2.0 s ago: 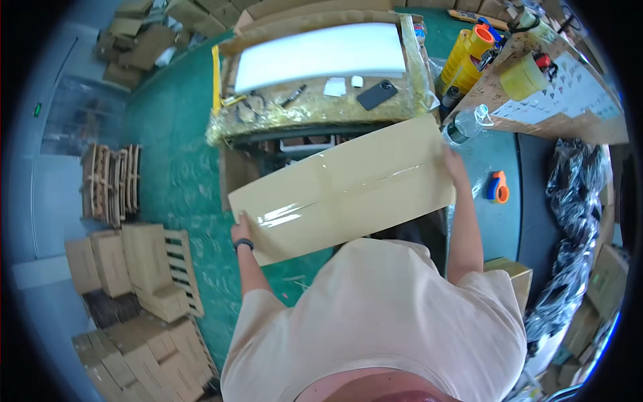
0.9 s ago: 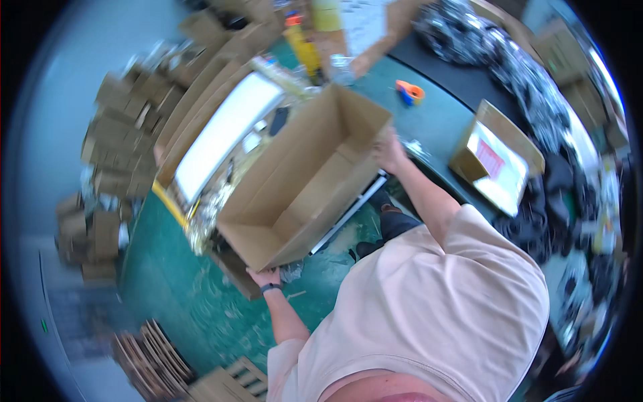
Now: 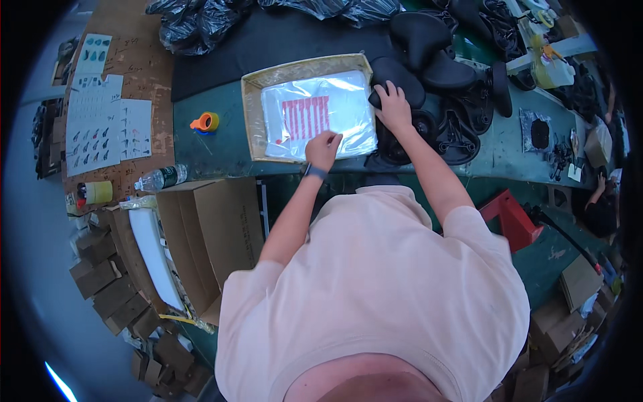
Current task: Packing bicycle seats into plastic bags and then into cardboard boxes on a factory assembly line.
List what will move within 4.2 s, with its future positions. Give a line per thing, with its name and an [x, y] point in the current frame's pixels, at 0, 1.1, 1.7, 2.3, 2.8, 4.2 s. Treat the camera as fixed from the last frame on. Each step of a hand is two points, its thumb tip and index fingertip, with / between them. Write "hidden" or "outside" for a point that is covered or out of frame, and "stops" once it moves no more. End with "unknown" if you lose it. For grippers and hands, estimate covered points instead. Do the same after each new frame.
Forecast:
black bicycle seat: [397, 82] [408, 120] [368, 104] [371, 74] [367, 88] [211, 54]
clear plastic bag with red print: [313, 116] [323, 114] [309, 102] [302, 122] [318, 90] [211, 62]
left hand: [340, 136]/[335, 138] [340, 111]/[344, 115] [279, 91]/[285, 92] [234, 118]/[237, 117] [266, 67]/[268, 59] [355, 115]/[349, 111]
right hand: [380, 109]/[380, 84] [376, 150]/[385, 136] [350, 137]/[366, 115] [346, 122]/[327, 112] [316, 143]/[328, 100] [461, 74]/[438, 71]

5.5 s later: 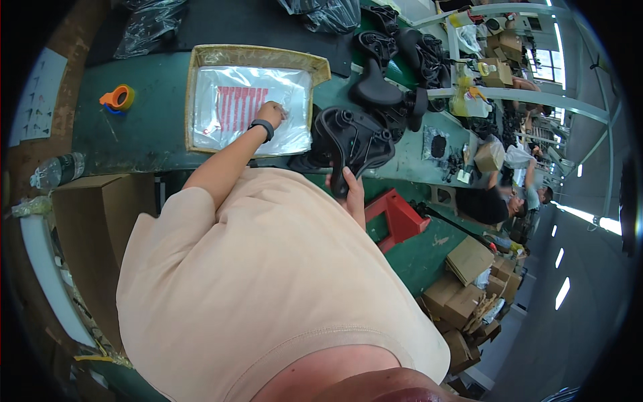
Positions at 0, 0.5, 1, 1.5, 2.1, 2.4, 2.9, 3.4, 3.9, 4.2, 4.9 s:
black bicycle seat: [352, 141] [287, 78] [299, 84] [322, 108] outside stops
black bicycle seat: [311, 156] [311, 156] [311, 156] [311, 156] [329, 150] [342, 148] [336, 161] [302, 89] [340, 79] [317, 90] [327, 21]
clear plastic bag with red print: [251, 109] [249, 113] [265, 88] [341, 81] outside stops
clear plastic bag with red print: hidden hidden hidden hidden [287, 80] [258, 107] [257, 108] [248, 109] [257, 103] [301, 82] [333, 12]
left hand: [284, 106]/[287, 110] [222, 108]/[230, 108] [272, 46]/[269, 47] [367, 42]/[378, 43] [287, 26]/[285, 23] [308, 118]/[300, 112] [288, 108]/[290, 109] [280, 120]/[282, 117] [219, 84]/[221, 90] [323, 45]/[322, 49] outside
right hand: [349, 169]/[341, 162] [307, 113]/[287, 108] [298, 139]/[323, 97] [326, 117]/[342, 91] [319, 120]/[331, 104] [355, 140]/[381, 123] [346, 177]/[348, 177] [320, 131]/[298, 118] [348, 132]/[326, 111] [320, 139]/[345, 104] [391, 69]/[385, 63]

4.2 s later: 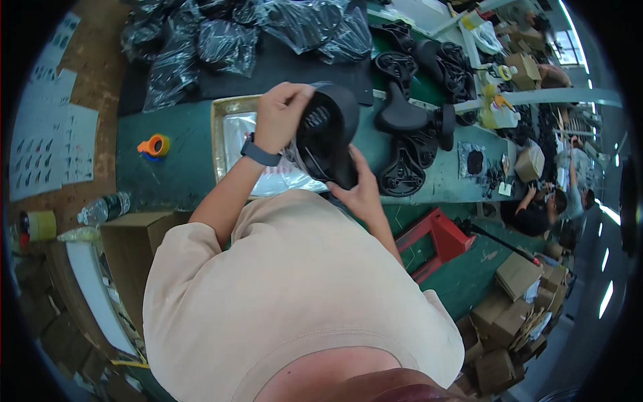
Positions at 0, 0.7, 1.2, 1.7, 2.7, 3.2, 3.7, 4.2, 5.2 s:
black bicycle seat: [327, 131] [325, 54] [282, 55] [282, 55] [282, 55] [282, 55] hidden hidden hidden
black bicycle seat: [400, 113] [400, 113] [392, 121] [370, 178] [331, 116] [319, 138] [278, 30] [288, 60] [288, 60]
black bicycle seat: [402, 174] [402, 174] [402, 174] [402, 174] [402, 174] [402, 174] [402, 174] [393, 178] [336, 139]
clear plastic bag with red print: [299, 136] [324, 47] [287, 63] [287, 63] [287, 63] [287, 63] hidden hidden hidden
clear plastic bag with red print: hidden [310, 106] [294, 125] [281, 147] [272, 160] [306, 119] [278, 33] [288, 62] [288, 62]
clear plastic bag with red print: hidden hidden hidden hidden hidden hidden [302, 129] [291, 136] [269, 158]
left hand: [311, 95]/[313, 98] [281, 0]/[282, 1] [313, 125]/[308, 124] [328, 148]/[321, 147] [225, 151]/[230, 148] [346, 123]/[348, 119] [219, 5]/[221, 0] [332, 124]/[328, 123] [299, 165]/[302, 163]
right hand: [331, 185]/[352, 145] [399, 93]/[394, 86] [380, 99]/[393, 91] [370, 202]/[389, 192] [342, 149]/[323, 146] [322, 180]/[341, 144] [383, 145]/[398, 134] [400, 155]/[417, 140] [348, 171]/[328, 162]

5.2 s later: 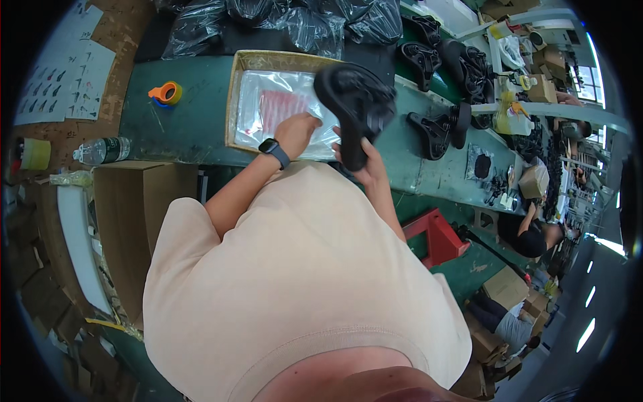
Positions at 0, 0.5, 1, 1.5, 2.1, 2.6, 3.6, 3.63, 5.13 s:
black bicycle seat: [355, 106] [369, 107] [349, 109] [290, 1] [309, 31] [309, 31] [309, 31] [309, 31] hidden
black bicycle seat: [432, 134] [432, 134] [432, 134] [434, 135] [400, 155] [388, 158] [326, 100] [327, 100] outside
black bicycle seat: [461, 125] [461, 125] [461, 125] [461, 125] [461, 125] [461, 125] [461, 125] [461, 125] [449, 115]
clear plastic bag with red print: [284, 113] [286, 118] [363, 103] outside [309, 32] [309, 32] [309, 32] [309, 32] hidden
clear plastic bag with red print: hidden hidden hidden [330, 97] [300, 109] [297, 110] [264, 94] [265, 91] outside
left hand: [313, 124]/[317, 124] [229, 103]/[238, 100] [397, 146]/[410, 144] outside [336, 120]/[330, 121] [316, 113]/[318, 114] [257, 69]/[265, 67] [255, 68]/[263, 65] outside
right hand: [363, 137]/[343, 127] [379, 157]/[356, 136] [342, 159]/[359, 131] [411, 120]/[420, 101] [427, 140]/[434, 145] [399, 167]/[390, 169] [337, 142]/[345, 113] [335, 141]/[344, 110] [448, 116]/[460, 105]

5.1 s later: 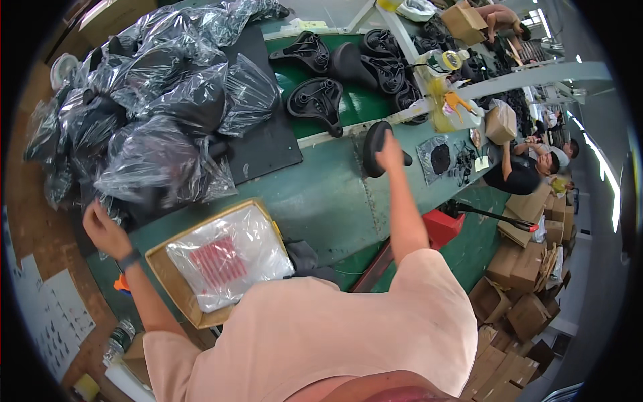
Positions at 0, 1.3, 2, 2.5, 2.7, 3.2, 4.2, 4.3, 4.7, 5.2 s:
black bicycle seat: [151, 156] [147, 227] [147, 227] [147, 227] [147, 227] hidden hidden hidden hidden hidden
black bicycle seat: [380, 149] [326, 229] [279, 248] [269, 268] [265, 259] [234, 158] [162, 198] [162, 198] hidden hidden
black bicycle seat: [316, 103] [316, 103] [316, 103] [316, 103] [316, 103] [316, 103] [339, 226] [341, 251] [324, 247] [242, 265]
clear plastic bag with red print: [149, 161] [149, 229] [149, 229] [149, 229] [149, 229] hidden hidden hidden hidden hidden
clear plastic bag with red print: [227, 258] [225, 275] [238, 316] [231, 295] [249, 283] [223, 158] [163, 201] [163, 201] hidden hidden
clear plastic bag with red print: hidden hidden hidden hidden [216, 261] [216, 261] [230, 246] [231, 244] [227, 249] [223, 283]
left hand: [100, 206]/[99, 202] [245, 275]/[249, 276] [196, 331]/[203, 329] [213, 308]/[219, 301] [281, 333]/[284, 326] [217, 223]/[215, 217] [267, 238]/[265, 239] [262, 239]/[264, 238] [248, 252]/[245, 246] [208, 313]/[209, 307]
right hand: [379, 153]/[387, 131] [330, 281]/[310, 268] [311, 329]/[281, 312] [300, 327]/[286, 309] [294, 313]/[285, 289] [256, 258]/[245, 224] [341, 251]/[359, 237] [347, 272]/[362, 259] [329, 267]/[319, 267] [267, 288]/[258, 291]

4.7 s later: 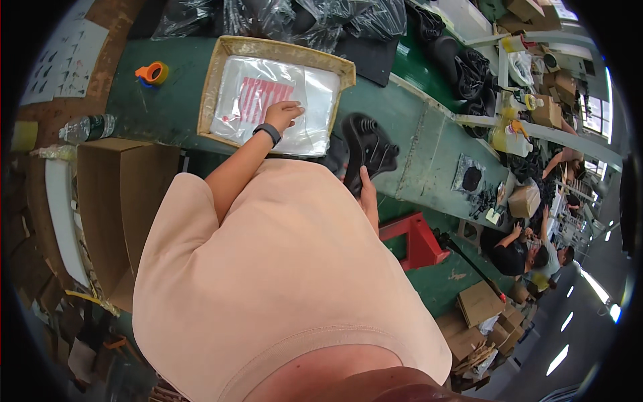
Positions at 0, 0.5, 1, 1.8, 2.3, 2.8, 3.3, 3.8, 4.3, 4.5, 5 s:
black bicycle seat: [368, 149] [306, 98] [309, 114] outside hidden hidden hidden hidden hidden hidden hidden
black bicycle seat: hidden hidden hidden hidden hidden [480, 124] [408, 153] [404, 147] hidden hidden hidden
black bicycle seat: hidden hidden hidden hidden [524, 153] [524, 153] [524, 153] [514, 150] [496, 159] [504, 163] [504, 163]
clear plastic bag with red print: [273, 104] [262, 113] [288, 107] outside hidden hidden hidden hidden hidden hidden hidden
left hand: [301, 109]/[299, 105] [234, 116]/[240, 112] [294, 87]/[299, 88] outside [379, 138]/[377, 131] [427, 129]/[427, 124] [427, 69]/[424, 60] [429, 58]/[422, 52] [425, 58]/[417, 56] [422, 57]/[414, 57] [411, 52]/[404, 57]
right hand: [363, 167]/[350, 165] [320, 125]/[302, 128] [308, 165]/[336, 121] [414, 169]/[416, 164] [472, 130]/[466, 126] [488, 135]/[490, 141] [455, 167]/[451, 164] [494, 145]/[504, 143] [458, 165]/[456, 158] [480, 160]/[480, 158] [505, 153]/[517, 163]

